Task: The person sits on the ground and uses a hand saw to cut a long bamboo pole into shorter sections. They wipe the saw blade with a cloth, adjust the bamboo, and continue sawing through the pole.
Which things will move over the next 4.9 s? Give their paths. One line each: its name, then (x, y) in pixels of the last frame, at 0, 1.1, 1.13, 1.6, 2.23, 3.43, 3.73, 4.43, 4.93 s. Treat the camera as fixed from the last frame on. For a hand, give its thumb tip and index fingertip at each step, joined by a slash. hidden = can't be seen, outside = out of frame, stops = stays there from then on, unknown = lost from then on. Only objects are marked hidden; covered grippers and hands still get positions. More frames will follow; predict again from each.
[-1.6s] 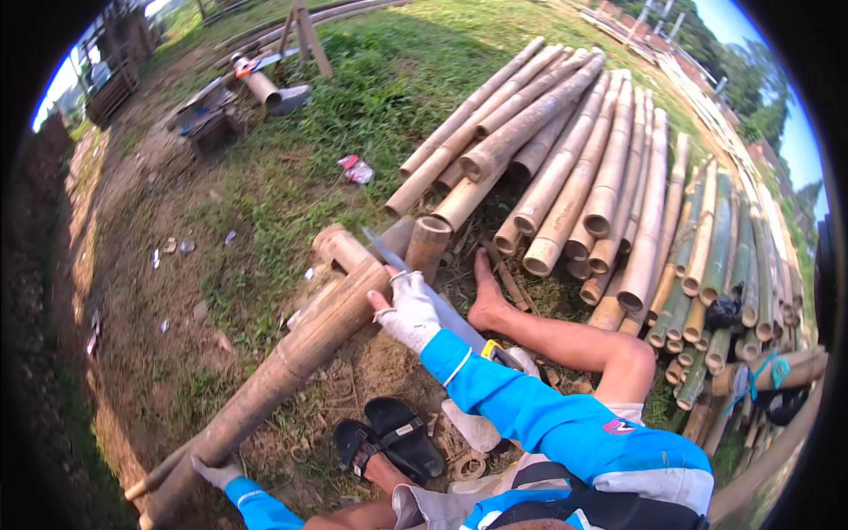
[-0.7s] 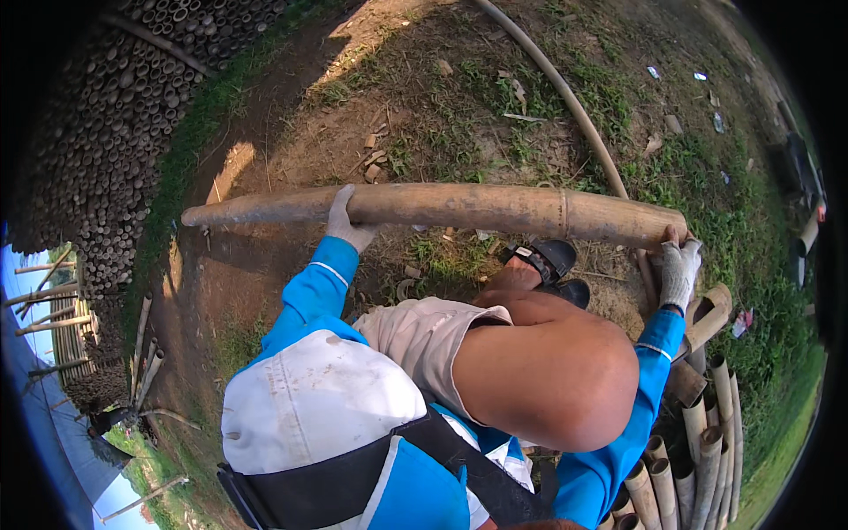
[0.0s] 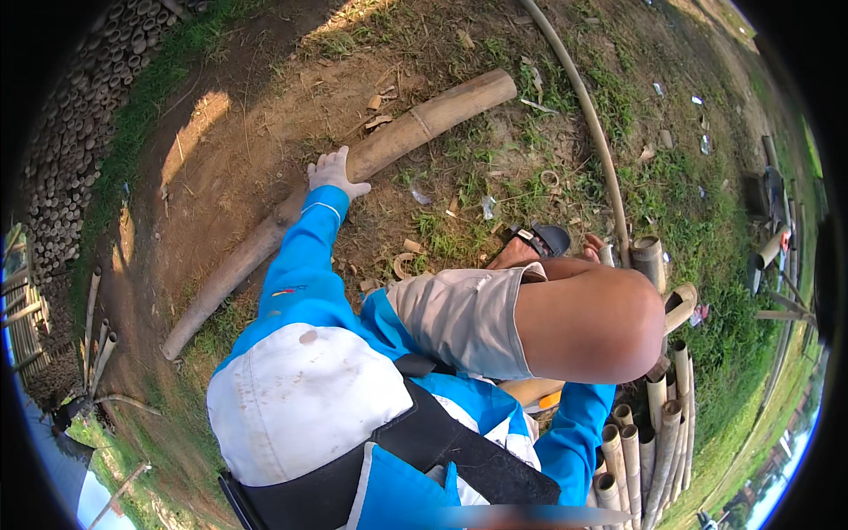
thick tan bamboo pole: (322, 183) (416, 231) stops
hand saw with yellow and black handle: (547, 400) (611, 369) (615, 373) (635, 451) (646, 461) (585, 418) stops
short bamboo offcut: (647, 262) (647, 262) (647, 262) (647, 262) (648, 361) (560, 497) (447, 465) (513, 528) (513, 528)
left hand: (365, 183)/(342, 143) (667, 183)/(683, 169) (675, 202)/(691, 190) (658, 346)/(668, 345) (643, 346)/(654, 347) (605, 432)/(617, 442) (626, 385)/(634, 383) (616, 360)/(625, 362) (632, 371)/(641, 372)
right hand: (581, 253)/(581, 240) (549, 371)/(565, 372) (554, 374)/(570, 374) (581, 473)/(602, 468) (605, 471)/(626, 474) (558, 432)/(553, 450) (430, 452)/(411, 443) (506, 451)/(510, 469) (548, 483)/(546, 504)

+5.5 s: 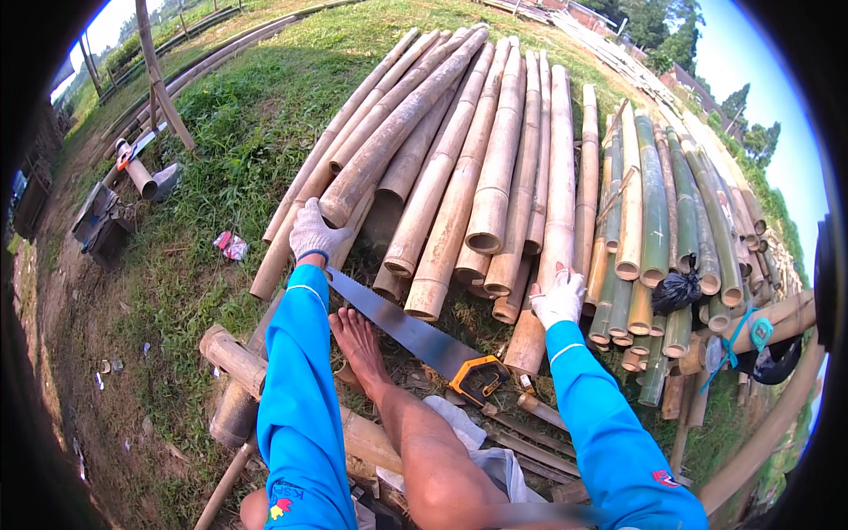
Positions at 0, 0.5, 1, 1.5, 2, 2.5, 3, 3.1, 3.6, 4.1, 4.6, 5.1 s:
long mottled bamboo pole: (395, 129) (407, 140) (369, 249) (345, 313) (335, 327) (334, 341) (308, 370) (309, 372) (318, 341) (305, 392) (303, 408) (317, 402)
left hand: (348, 232)/(313, 199) (344, 270)/(306, 248) (239, 415)/(288, 417) (277, 449)/(310, 433) (307, 444)/(266, 420) (319, 484)/(285, 444) outside outside (301, 508)/(248, 469) outside outside outside/(264, 502)
right hand: (538, 288)/(563, 264) (534, 287)/(558, 261) (530, 282)/(555, 257) (533, 276)/(559, 251) (533, 275)/(560, 249) (533, 275)/(560, 249) (532, 278)/(556, 257) (518, 289)/(539, 268) (353, 288)/(348, 300) (358, 284)/(348, 295) (331, 333)/(328, 328) (339, 343)/(329, 331)

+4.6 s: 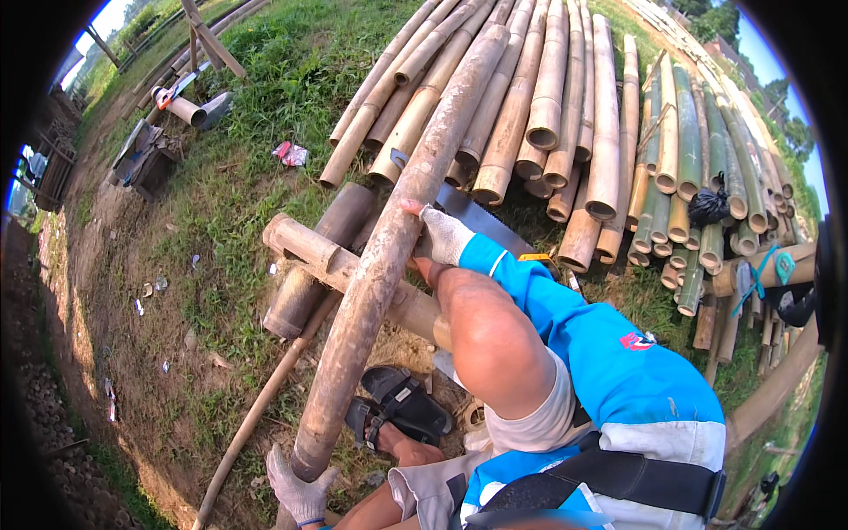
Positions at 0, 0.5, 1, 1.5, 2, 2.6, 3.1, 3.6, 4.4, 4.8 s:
long mottled bamboo pole: (388, 252) (399, 243) (275, 238) (55, 394) outside outside (318, 489) (275, 471) (264, 429) (253, 451)
left hand: (331, 475)/(274, 448) (356, 424)/(316, 392) (260, 443)/(201, 429) unknown
right hand: (405, 206)/(398, 209) (414, 211)/(401, 207) (414, 72)/(343, 72) unknown

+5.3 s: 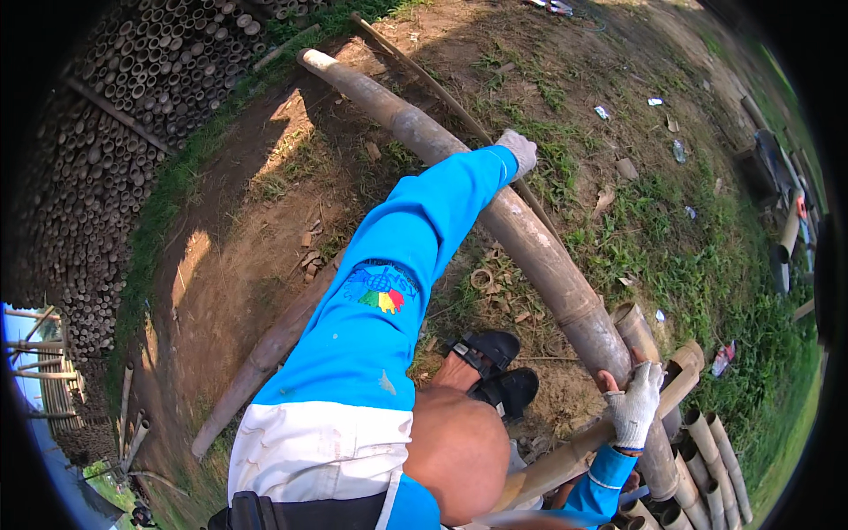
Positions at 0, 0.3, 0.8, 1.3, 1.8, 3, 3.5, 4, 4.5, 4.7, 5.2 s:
hand saw with yellow and black handle: (604, 507) (604, 507) (604, 507) (604, 507) (604, 507) (604, 507) (604, 507) (604, 507) (604, 507) (604, 507) (589, 518)
long mottled bamboo pole: (523, 238) (510, 230) (510, 230) (510, 230) (510, 230) (629, 372) (640, 381) (644, 376) (606, 313) (603, 305) (647, 387)
thin split bamboo stick: (490, 143) (503, 136) (542, 85) (473, 163) (500, 218) (603, 352) (613, 362) (615, 357) (580, 303) (574, 299) (611, 364)
left hand: (513, 164)/(520, 160) (504, 134)/(507, 133) (511, 54)/(516, 46) (445, 131)/(451, 122) (460, 188)/(480, 168) (569, 346)/(625, 321) (581, 363)/(633, 332) (582, 361)/(633, 330) (582, 366)/(631, 335) (583, 368)/(631, 337) (589, 368)/(641, 335)
right hand: (605, 374)/(640, 350) (629, 346)/(652, 327) (642, 283)/(684, 250) (616, 335)/(626, 310) (619, 374)/(621, 358) (591, 508)/(610, 495) (571, 481)/(570, 475) (554, 488)/(552, 477) (547, 509)/(545, 497) (544, 517)/(542, 505) (517, 522)/(516, 519)

